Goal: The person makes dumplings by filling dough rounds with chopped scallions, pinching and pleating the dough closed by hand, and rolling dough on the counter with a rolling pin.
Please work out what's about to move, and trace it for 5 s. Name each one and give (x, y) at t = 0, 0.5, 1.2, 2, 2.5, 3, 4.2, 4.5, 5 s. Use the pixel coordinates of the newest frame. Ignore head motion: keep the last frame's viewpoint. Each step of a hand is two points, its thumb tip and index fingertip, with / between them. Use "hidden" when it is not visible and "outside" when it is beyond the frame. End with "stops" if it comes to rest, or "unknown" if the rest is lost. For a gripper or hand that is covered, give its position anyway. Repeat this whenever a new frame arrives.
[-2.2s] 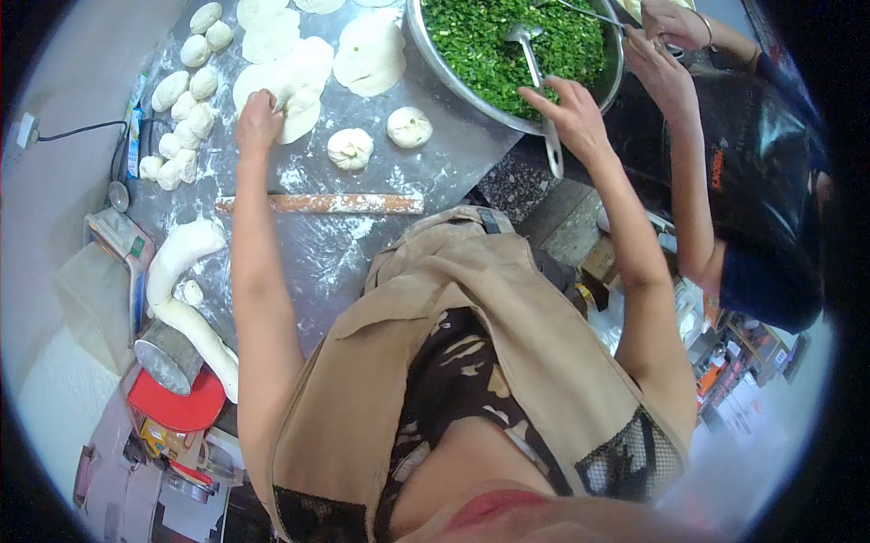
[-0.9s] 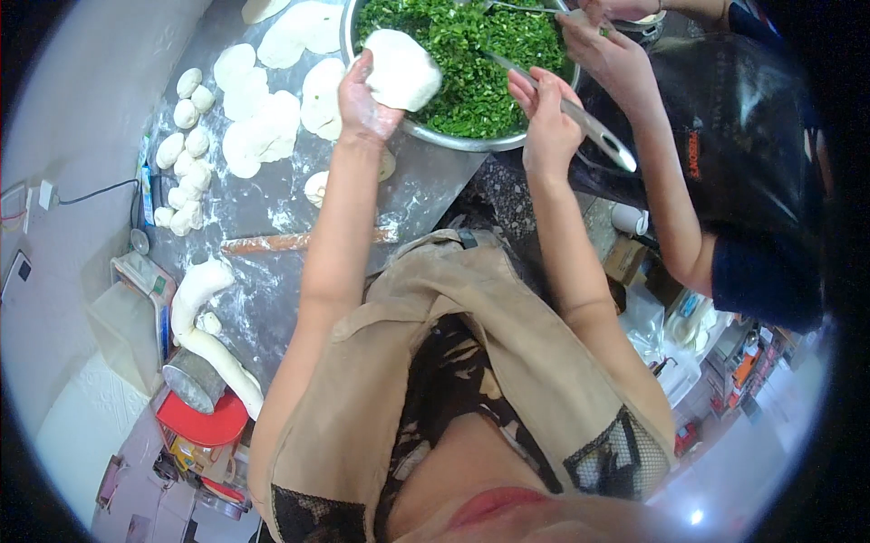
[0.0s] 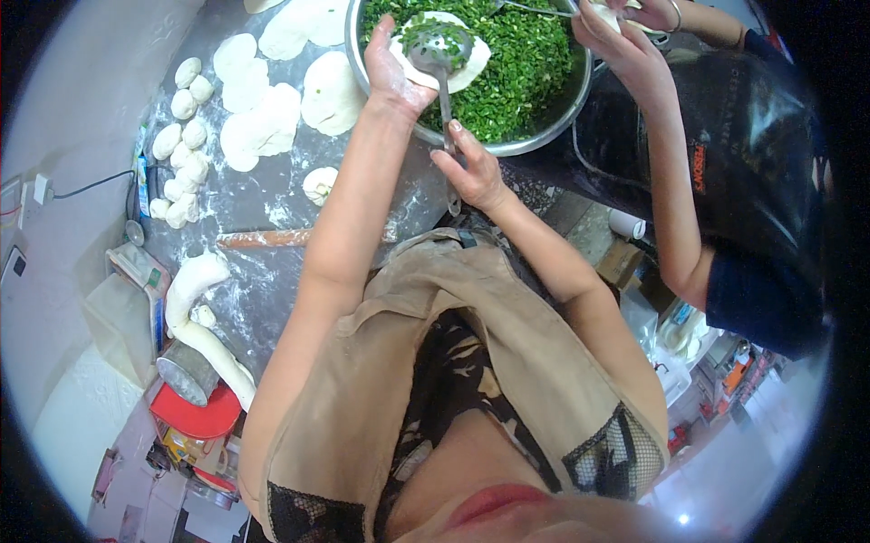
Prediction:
long metal serving spoon: (447, 119) (491, 64) stops
white dough dumpling wrapper: (439, 53) (408, 69) (423, 76) (428, 90) (424, 92) (427, 86) (441, 83) (440, 87) (446, 74)
left hand: (387, 17)/(427, 11) (367, 34)/(406, 32) (417, 56)/(429, 49) (426, 70)/(437, 64) (430, 74)/(438, 66) (436, 77)/(443, 60) (447, 73)/(451, 60) (446, 81)/(454, 69) (407, 50)/(432, 54)
right hand: (445, 157)/(438, 151) (501, 111)/(487, 86) (460, 56)/(460, 55) (466, 64)/(469, 56) (460, 69)/(464, 66) (459, 71)/(463, 67) (477, 77)/(477, 72) (474, 81)/(476, 77) (484, 74)/(479, 73)

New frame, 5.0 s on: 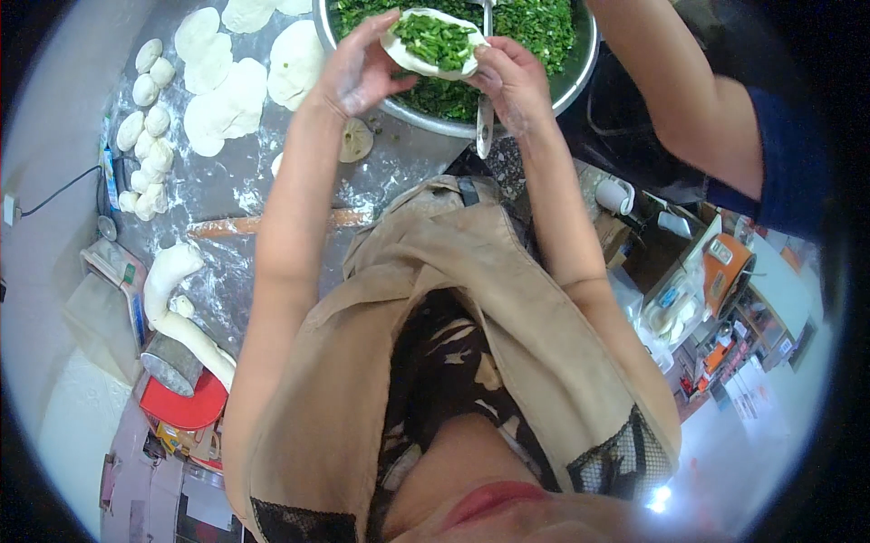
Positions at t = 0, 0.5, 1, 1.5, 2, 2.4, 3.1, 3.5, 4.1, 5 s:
white dough dumpling wrapper: (434, 43) (438, 65) (426, 70) (434, 65) (434, 66) (429, 69) (432, 53) (428, 56) (420, 66) (432, 63)
left hand: (388, 16)/(418, 21) (442, 63)/(435, 31) (430, 63)/(430, 40) (426, 49)/(444, 33) (435, 53)/(439, 35) (426, 53)/(439, 42) (418, 39)/(429, 23) (415, 44)/(424, 26) (418, 53)/(424, 40) (432, 55)/(429, 33)
right hand: (478, 46)/(472, 43) (468, 69)/(473, 65) (460, 75)/(464, 64) (469, 73)/(476, 64) (463, 60)/(466, 51) (455, 62)/(456, 47) (465, 56)/(467, 50) (459, 58)/(463, 51) (447, 61)/(451, 49) (455, 59)/(455, 47)

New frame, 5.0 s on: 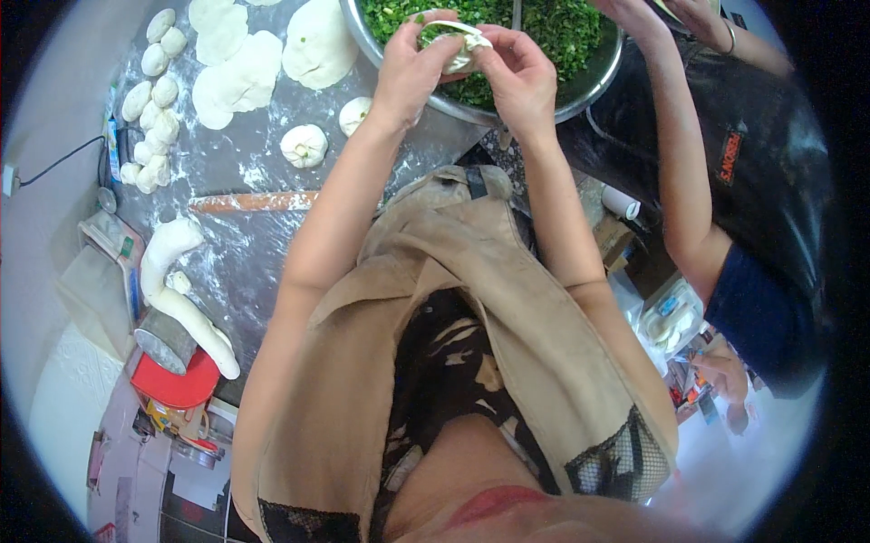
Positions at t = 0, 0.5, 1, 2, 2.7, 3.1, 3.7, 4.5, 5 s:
white dough dumpling wrapper: (455, 46) (462, 44) (454, 45) (510, 43) (490, 36) (481, 31) (458, 36) (446, 36) (465, 32)
left hand: (456, 38)/(453, 16) (449, 34)/(454, 12) (443, 36)/(452, 18) (417, 27)/outside (456, 34)/outside (460, 23)/outside (451, 35)/(450, 6) (438, 30)/(456, 8) outside
right hand: (479, 44)/(480, 33) (485, 49)/(488, 39) (473, 45)/(475, 40) (545, 50)/(534, 40) (508, 47)/(516, 39) (495, 43)/(505, 33) (473, 49)/(482, 38) (471, 43)/(474, 27) (496, 41)/(502, 34)

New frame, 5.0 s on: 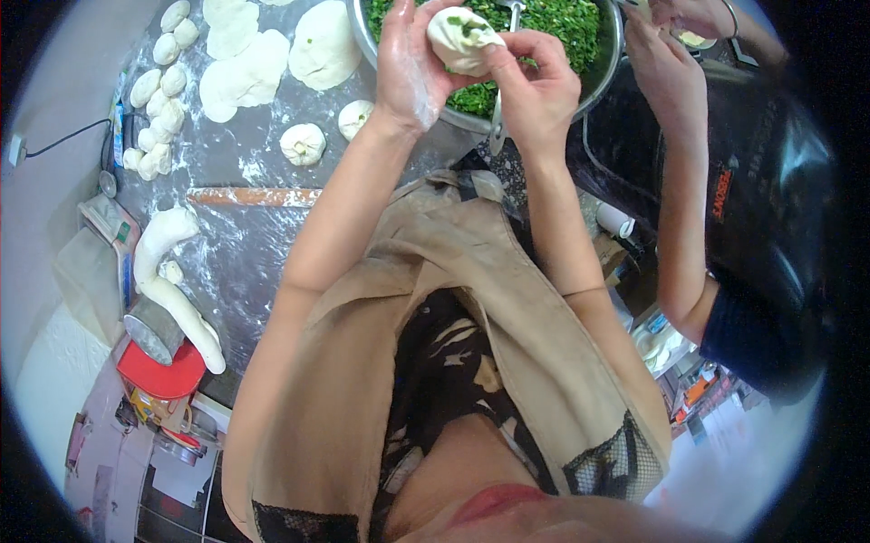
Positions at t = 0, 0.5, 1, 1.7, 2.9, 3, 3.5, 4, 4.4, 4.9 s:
long metal serving spoon: (502, 98) (502, 98) (502, 98) (502, 98) (502, 98) (502, 98) (502, 98) (502, 98) (509, 60) (513, 32)
white dough dumpling wrapper: (462, 41) (486, 58) (417, 90) (315, 206) (320, 209) (320, 203) (355, 247) (380, 167) stops
white dough dumpling wrapper: (239, 77) (239, 77) (239, 77) (239, 77) (239, 77) (239, 77) (239, 77) (239, 77) (242, 80) (209, 90)
left hand: outside (461, 20)/(499, 37) (363, 57)/(432, 52) (236, 205)/(315, 182) (271, 202)/(331, 222) (260, 200)/(322, 196) (328, 213)/(359, 229) (228, 93)/(209, 90) (263, 80)/(243, 74) (215, 97)/(200, 92)
right hand: (491, 51)/(498, 44) (512, 73)/(519, 61) (439, 117)/(444, 105) (321, 248)/(314, 240) (312, 306)/(284, 272) (319, 299)/(310, 283) (355, 281)/(352, 278) (381, 184)/(385, 170) (517, 88)/(496, 65) (494, 2)/outside

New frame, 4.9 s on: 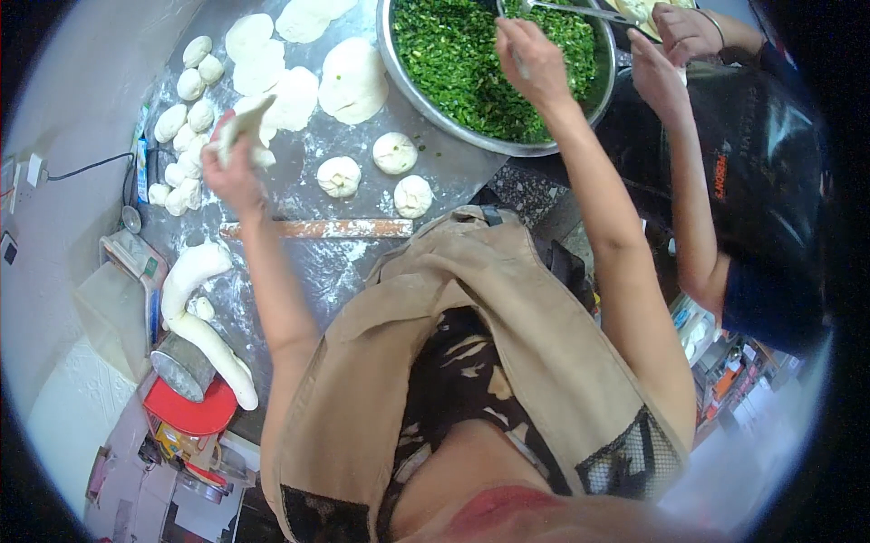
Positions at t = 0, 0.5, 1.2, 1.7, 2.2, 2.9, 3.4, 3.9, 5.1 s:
long metal serving spoon: (519, 60) (536, 90) (580, 107) (496, 109) (524, 113) stops
white dough dumpling wrapper: (245, 126) (330, 74) (468, 60) (484, 52) (449, 31) (480, 78) (482, 88) (476, 96) (492, 93)
left hand: (251, 133)/(235, 128) (245, 111)/(291, 49) (426, 29)/(461, 19) (441, 14)/(478, 14) outside (459, 28)/(502, 45) (481, 62)/(490, 62) (473, 72)/(485, 70) (491, 74)/(500, 63)
right hand: (501, 34)/(500, 24) (542, 79)/(523, 76) (585, 131)/(583, 108) (489, 164)/(485, 156) (523, 167)/(521, 159) (517, 66)/(510, 72) (518, 73)/(517, 64) (511, 90)/(506, 85) (516, 79)/(518, 73)

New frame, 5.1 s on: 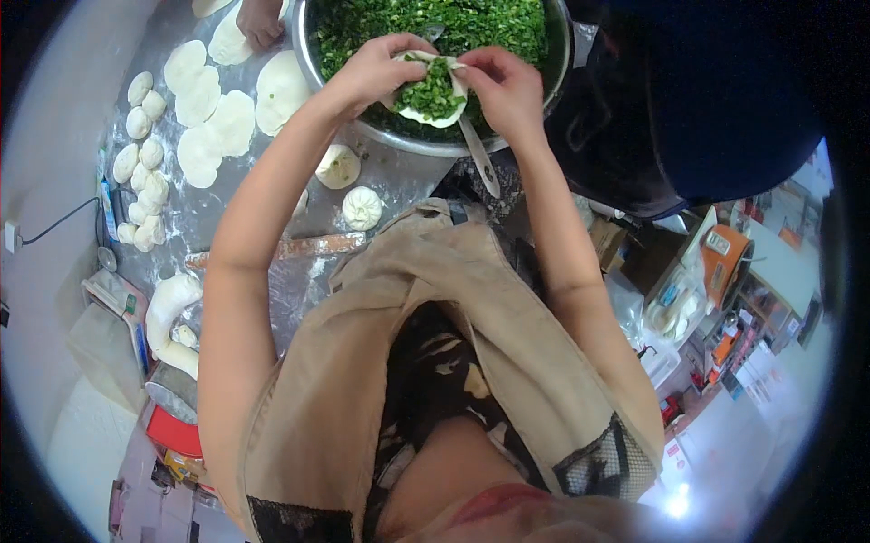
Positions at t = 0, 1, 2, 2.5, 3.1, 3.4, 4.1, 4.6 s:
white dough dumpling wrapper: (430, 88) (407, 73) (410, 83) (412, 78) (410, 87) (414, 63) (412, 73) (419, 74)
left hand: (427, 68)/(439, 53) (417, 62)/(415, 50) (415, 75)/(420, 49) (407, 62)/(407, 46) (410, 74)/(410, 63) (365, 44)/(413, 42) (415, 65)/(416, 42) (393, 59)/(411, 32)
right hand: (458, 69)/(460, 61) (441, 65)/(443, 53) (437, 78)/(442, 68) (446, 73)/(451, 59) (439, 81)/(437, 71) (451, 72)/(454, 62) (455, 83)/(453, 73) (455, 82)/(457, 72)

